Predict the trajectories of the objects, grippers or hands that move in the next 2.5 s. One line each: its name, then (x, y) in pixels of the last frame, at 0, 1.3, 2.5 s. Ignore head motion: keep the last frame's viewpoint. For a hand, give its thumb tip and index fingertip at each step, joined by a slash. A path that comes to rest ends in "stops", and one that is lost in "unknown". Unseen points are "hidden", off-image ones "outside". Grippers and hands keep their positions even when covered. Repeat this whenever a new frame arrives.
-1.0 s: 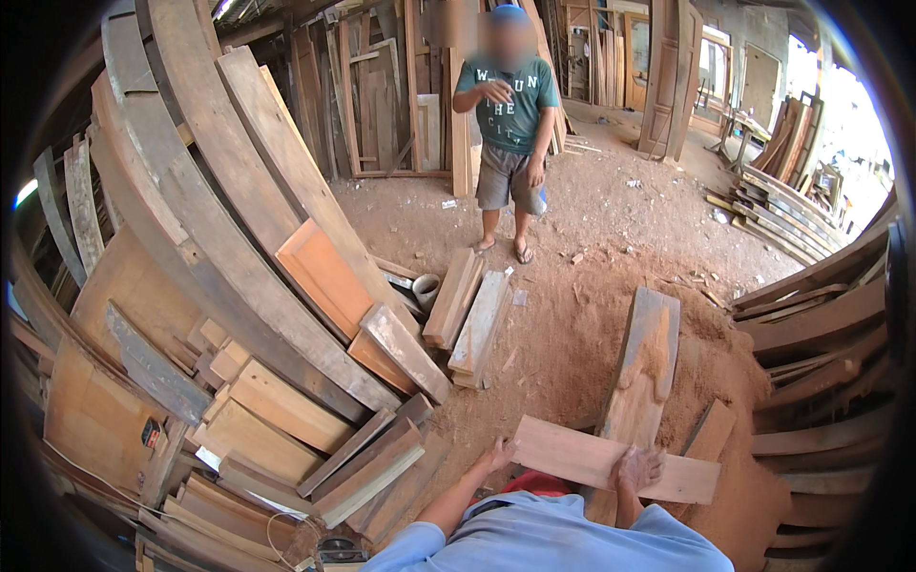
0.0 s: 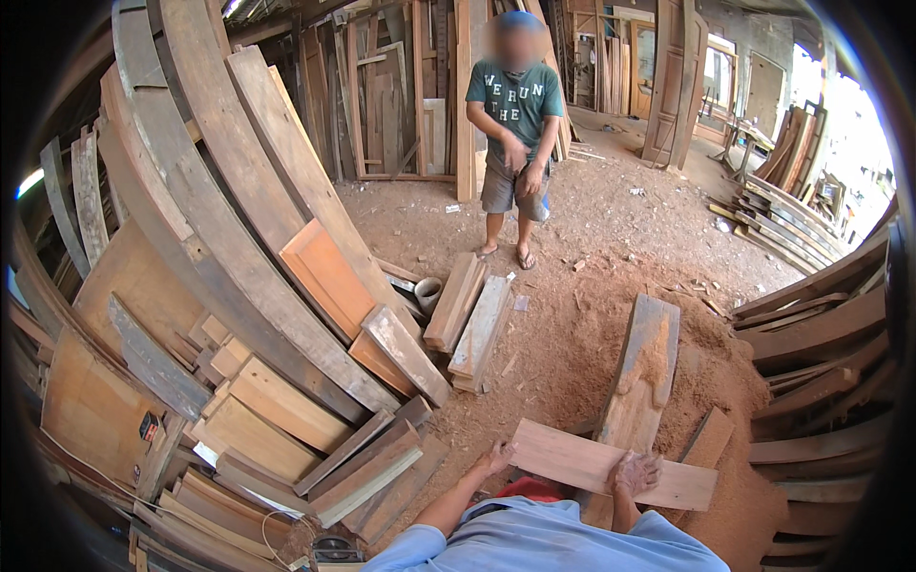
left hand: (515, 443)/(503, 443) (470, 512)/(458, 502) (455, 515)/(456, 516)

